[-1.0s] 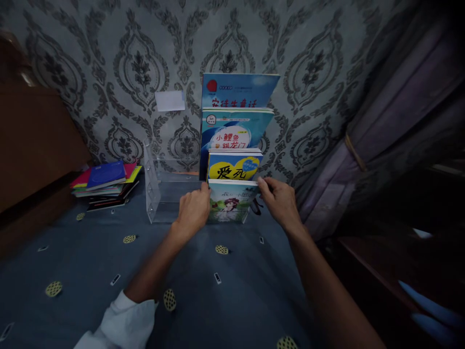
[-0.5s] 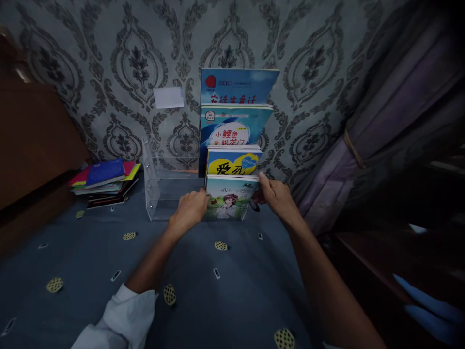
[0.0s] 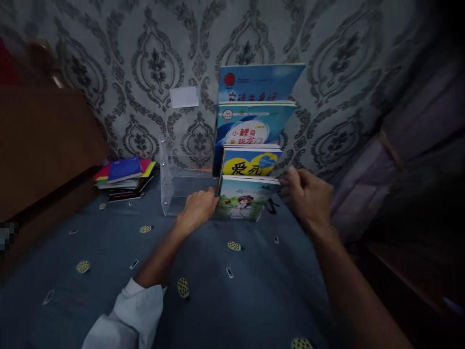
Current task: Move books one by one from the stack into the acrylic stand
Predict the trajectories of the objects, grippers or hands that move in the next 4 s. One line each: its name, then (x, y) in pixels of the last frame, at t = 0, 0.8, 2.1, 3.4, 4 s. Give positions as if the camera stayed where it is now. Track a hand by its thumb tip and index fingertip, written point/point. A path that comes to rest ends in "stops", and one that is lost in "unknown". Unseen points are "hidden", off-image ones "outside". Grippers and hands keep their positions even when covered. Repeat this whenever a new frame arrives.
blue book with white circle design: (124, 169) (123, 165) (127, 227) (138, 252) (172, 269)
left hand: (216, 198)/(211, 196) (136, 179)/(128, 166) (130, 222)/(135, 217) (144, 231)/(142, 217) (178, 247)/(175, 228)
right hand: (287, 169)/(279, 181) (192, 264)/(190, 270) (188, 264)/(189, 273) (191, 266)/(193, 275) (195, 262)/(192, 267)

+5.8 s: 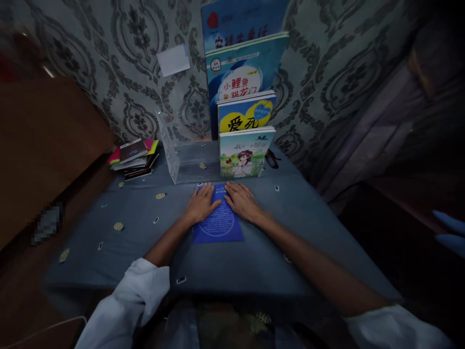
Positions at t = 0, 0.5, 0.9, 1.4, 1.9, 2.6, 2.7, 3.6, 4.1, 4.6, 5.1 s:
left hand: (220, 201)/(216, 187) (208, 197)/(204, 186) (209, 195)/(199, 187) (199, 193)/(194, 190) (192, 185)/(193, 188) (204, 190)/(206, 185) (204, 191)/(209, 185) (218, 195)/(229, 188) (218, 203)/(231, 200) (221, 249)/(242, 251) (192, 193)/(198, 187)

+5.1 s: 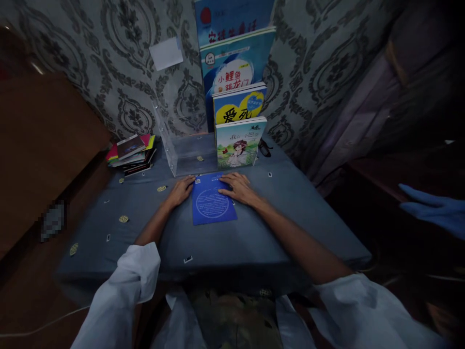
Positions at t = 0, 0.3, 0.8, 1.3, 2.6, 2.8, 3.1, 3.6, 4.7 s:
blue book with white circle design: (213, 199) (213, 198) (213, 198) (213, 199) (223, 185) (224, 181) (238, 139) (240, 139) (239, 145)
left hand: (192, 184)/(198, 178) (191, 208)/(200, 202) (210, 229)/(221, 221) (203, 188)/(200, 179) (213, 192)/(211, 188) (211, 185)/(208, 185) (219, 148)/(218, 150) (219, 147)/(223, 146) (223, 148)/(218, 147)
right hand: (219, 188)/(218, 179) (218, 190)/(217, 179) (218, 189)/(218, 180) (221, 192)/(219, 184) (236, 170)/(236, 177) (238, 177)/(238, 182) (255, 145)/(256, 151) (257, 140)/(252, 143) (255, 152)/(257, 136)

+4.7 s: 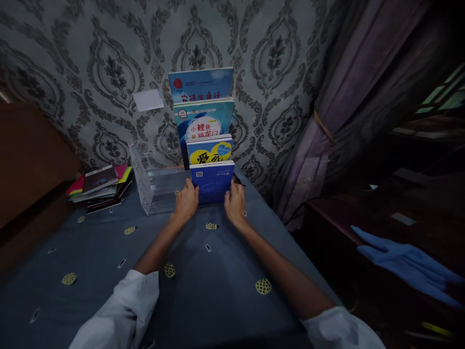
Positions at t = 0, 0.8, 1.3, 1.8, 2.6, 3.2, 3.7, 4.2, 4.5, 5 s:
brown book with blue picture: (100, 179) (100, 179) (100, 179) (100, 179) (97, 181) (96, 203) (112, 234) (119, 244) (136, 257) (187, 252)
left hand: (197, 187)/(193, 185) (196, 190)/(192, 186) (196, 193)/(192, 187) (122, 197)/(126, 192) (96, 192)/(103, 182) (91, 221)/(102, 204) (107, 226)/(111, 217) (113, 226)/(117, 218) (130, 234)/(132, 224) (179, 227)/(180, 218)
right hand: (227, 191)/(228, 177) (227, 193)/(227, 179) (228, 197)/(229, 184) (211, 220)/(212, 208) (206, 223)/(205, 222) (204, 224)/(203, 224) (203, 227)/(201, 226) (203, 227)/(198, 227) stops

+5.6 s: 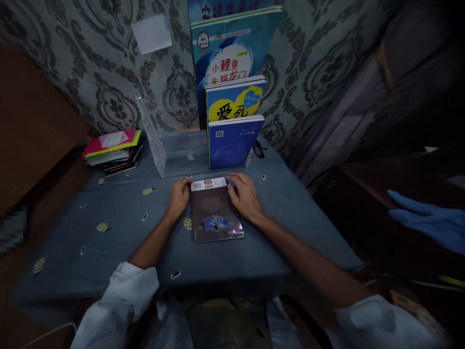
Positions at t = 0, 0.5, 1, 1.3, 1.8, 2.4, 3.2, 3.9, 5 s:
brown book with blue picture: (216, 209) (217, 211) (216, 211) (217, 210) (219, 211) (217, 212) (219, 208) (221, 197) (216, 199)
left hand: (185, 185)/(195, 182) (187, 187)/(197, 185) (190, 188)/(197, 187) (196, 190)/(201, 186) (211, 193)/(214, 182) (214, 196)/(229, 187) (233, 243)/(244, 228) (234, 222)/(244, 212) (206, 185)/(210, 177)
right hand: (229, 186)/(222, 179) (194, 201)/(189, 188) (217, 192)/(214, 180) (225, 182)/(217, 176) (229, 172)/(221, 168) (226, 176)/(218, 174) (226, 180)/(217, 176) (228, 178)/(219, 175) (225, 182)/(217, 177)

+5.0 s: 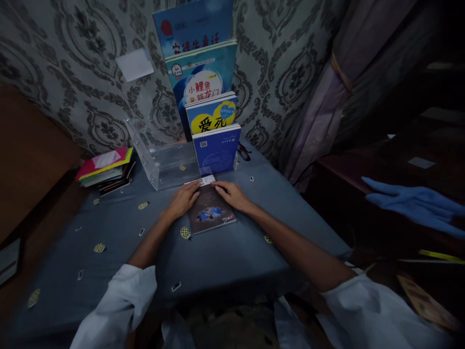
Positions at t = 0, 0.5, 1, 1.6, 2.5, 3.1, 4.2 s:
left hand: (199, 193)/(202, 185) (185, 200)/(190, 194) (188, 234)/(197, 224) (203, 245)/(213, 233) (202, 222)/(209, 215) (194, 212)/(196, 200) (197, 195)/(196, 183)
right hand: (216, 188)/(208, 184) (216, 190)/(207, 186) (215, 190)/(207, 186) (215, 194)/(206, 189) (213, 217)/(206, 207) (194, 195)/(189, 189) (210, 188)/(208, 179)

